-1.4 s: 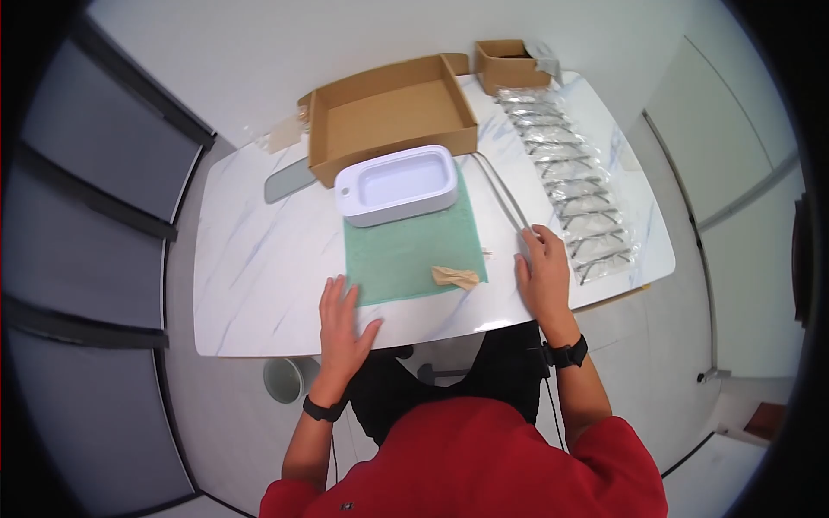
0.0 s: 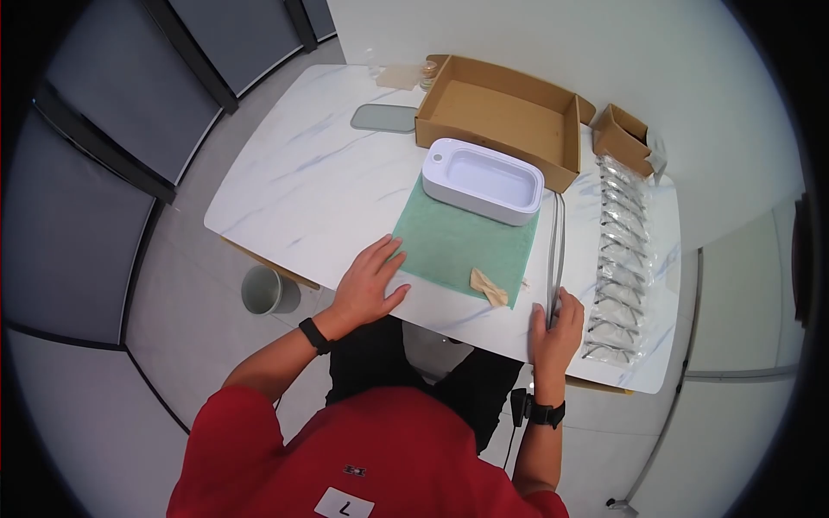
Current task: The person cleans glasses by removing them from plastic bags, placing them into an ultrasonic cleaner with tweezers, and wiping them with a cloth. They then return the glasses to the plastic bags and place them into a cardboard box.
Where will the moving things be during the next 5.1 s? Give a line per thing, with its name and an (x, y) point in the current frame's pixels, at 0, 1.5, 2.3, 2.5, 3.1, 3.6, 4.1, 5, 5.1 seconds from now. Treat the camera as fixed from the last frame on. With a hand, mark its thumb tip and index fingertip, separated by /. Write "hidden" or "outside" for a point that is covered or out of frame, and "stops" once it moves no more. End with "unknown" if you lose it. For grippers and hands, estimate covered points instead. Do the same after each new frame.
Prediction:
right hand: (543, 308)/(564, 291) (547, 313)/(562, 303) (499, 300)/(505, 277) (481, 293)/(475, 274) (477, 289)/(474, 275) (478, 297)/(475, 280) (510, 326)/(518, 304) (617, 366)/(627, 357) (630, 370)/(639, 362)

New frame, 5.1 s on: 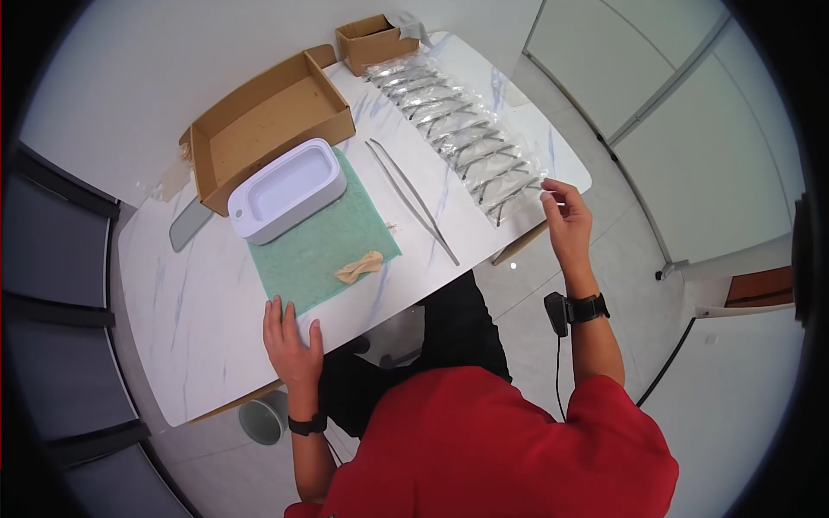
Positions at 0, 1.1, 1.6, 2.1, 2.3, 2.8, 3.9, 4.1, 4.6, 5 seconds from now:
thin dark-armed glasses: (513, 199) (516, 197) (516, 197) (399, 240) (358, 276) (355, 282) (368, 292) (369, 296) (355, 297) (332, 304)
clear plastic bag: (517, 201) (519, 198) (519, 198) (404, 237) (360, 276) (359, 283) (371, 294) (371, 297) (364, 294) (342, 297)
right hand: (543, 197)/(543, 184) (546, 183)/(552, 175) (555, 176)/(555, 180) (442, 204)/(442, 205) (383, 247)/(380, 243) (389, 257)/(394, 250) (403, 273)/(391, 271) (404, 282)/(388, 275) (393, 283)/(387, 275) (370, 278)/(367, 274)

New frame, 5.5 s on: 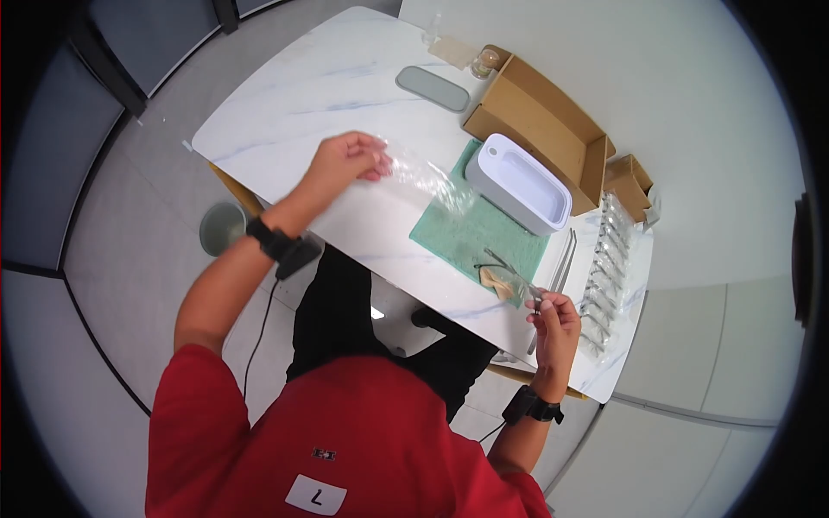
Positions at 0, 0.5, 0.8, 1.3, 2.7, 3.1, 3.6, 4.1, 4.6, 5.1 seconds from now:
thin dark-armed glasses: (510, 276) (517, 302) (532, 282) (565, 119) (523, 92) stops
clear plastic bag: (425, 177) (419, 117) stops
thin dark-armed glasses: (591, 341) (591, 341) (591, 341) (591, 341) (591, 341) (591, 341) (591, 341) (608, 343) (543, 317) (524, 319)
clear plastic bag: (592, 343) (592, 343) (592, 343) (592, 343) (592, 343) (592, 343) (582, 343) (608, 345) (544, 320) (525, 322)
left hand: (378, 156)/(385, 149) (383, 98)/(376, 79) (387, 145)/(399, 114) (353, 184)/(368, 132) (349, 214)/(343, 168) (348, 216)/(347, 173) (362, 240)/(379, 201) (462, 313)/(490, 286) (513, 331)/(529, 302) (503, 319)/(512, 309)
right hand: (545, 301)/(543, 296) (547, 329)/(546, 325) (564, 305)/(564, 301) (592, 128)/(589, 129) (637, 154)/(627, 149) (637, 352)/(634, 350) (604, 360)/(603, 360) (629, 360)/(628, 363) (596, 344)/(598, 342) (570, 342)/(568, 328)

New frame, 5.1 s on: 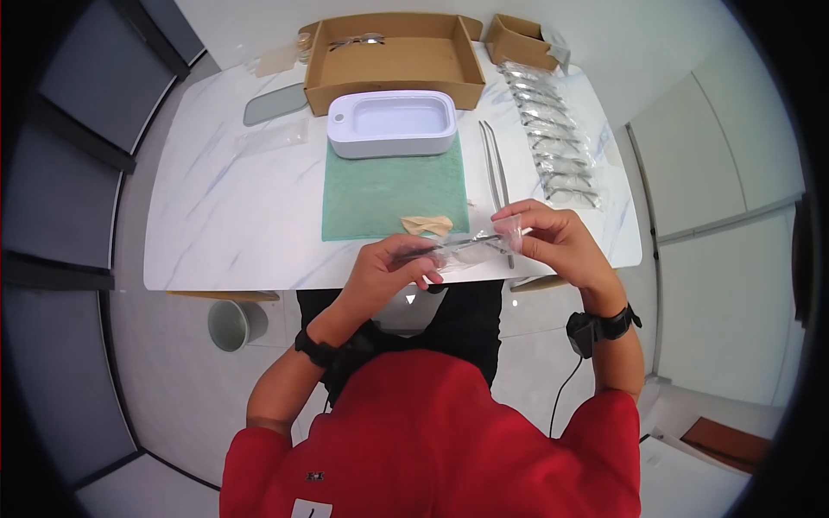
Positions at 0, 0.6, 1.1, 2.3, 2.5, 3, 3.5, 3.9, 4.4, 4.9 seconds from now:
thin dark-armed glasses: (460, 246) (444, 247) (433, 238) (408, 229) (413, 229) (405, 233) (444, 221) (459, 219) (453, 217) (377, 46)
clear plastic bag: (466, 247) (435, 253) (418, 247) (393, 240) (397, 239) (398, 241) (377, 234) (264, 171) (268, 149) (274, 152)
left hand: (427, 263)/(434, 246) (415, 262)/(422, 242) (370, 258)/(374, 257) (344, 246)/(344, 248) (345, 244)/(344, 244) (349, 241)/(349, 241) (326, 235)/(326, 236) (223, 173)/(227, 176) (226, 153)/(226, 157) (234, 159)/(231, 165)
right hand: (514, 242)/(500, 229) (496, 249)/(491, 240) (482, 233)/(480, 226) (457, 236)/(456, 233) (464, 234)/(462, 228) (458, 247)/(451, 231) (485, 231)/(481, 222) (503, 230)/(498, 222) (498, 228)/(495, 221) (411, 29)/(414, 32)

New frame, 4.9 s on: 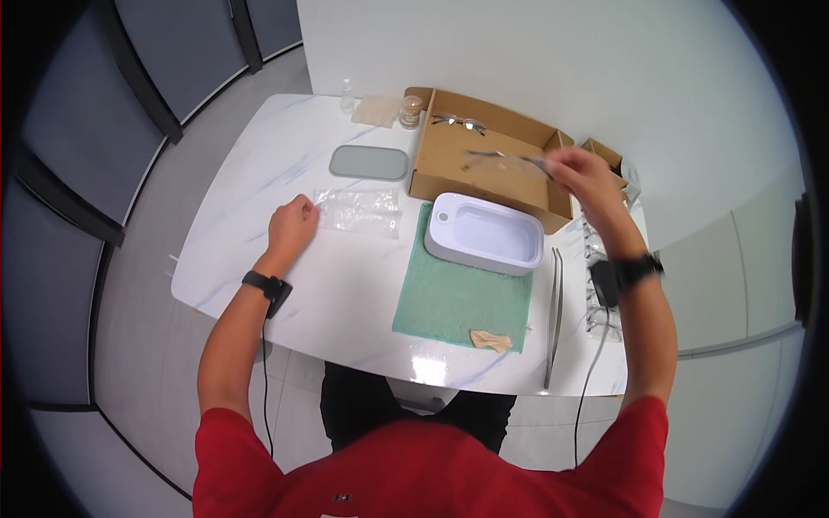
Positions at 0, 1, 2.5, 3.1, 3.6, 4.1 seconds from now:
thin dark-armed glasses: (505, 161) (461, 130) stops
thin dark-armed glasses: (604, 329) (604, 329) (604, 329) (604, 329) (624, 352) (528, 349)
clear plastic bag: (605, 332) (605, 332) (605, 332) (606, 331) (627, 357) (534, 354)
left hand: (315, 208)/(309, 212) (316, 210)/(309, 213) (293, 192)/(284, 185) (361, 238)/(365, 236) (509, 358)/(505, 326) (494, 374)/(500, 353)
right hand: (548, 165)/(547, 166) (482, 119)/(483, 120) (653, 282)/(653, 270) (633, 334)/(633, 337) (641, 344)/(644, 345) (581, 353)/(585, 346)

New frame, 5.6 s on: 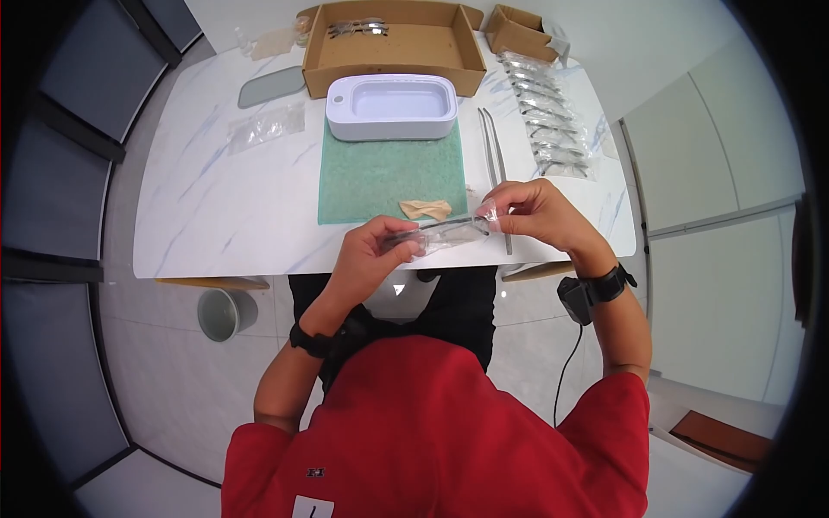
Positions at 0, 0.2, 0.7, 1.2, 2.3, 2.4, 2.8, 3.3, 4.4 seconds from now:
thin dark-armed glasses: (446, 229) (443, 229) (443, 227) (452, 226) (459, 194) (461, 195) (452, 133) (359, 27) (357, 39)
clear plastic bag: (449, 232) (448, 233) (446, 233) (438, 234) (263, 130) stops
left hand: (413, 246)/(416, 228) (415, 243)/(418, 228) (397, 243)/(398, 230) (381, 248)/(385, 240) (220, 141)/(224, 144) (224, 141)/(227, 143) (234, 151)/(218, 143) (242, 230)/(223, 207) (243, 232)/(233, 218)
right hand: (494, 226)/(483, 215) (488, 228)/(483, 221) (492, 223)/(490, 216) (500, 212)/(500, 214) (514, 194)/(512, 195) (516, 195)/(515, 197) (511, 126)/(507, 131) (386, 16)/(387, 18) (378, 29)/(383, 30)

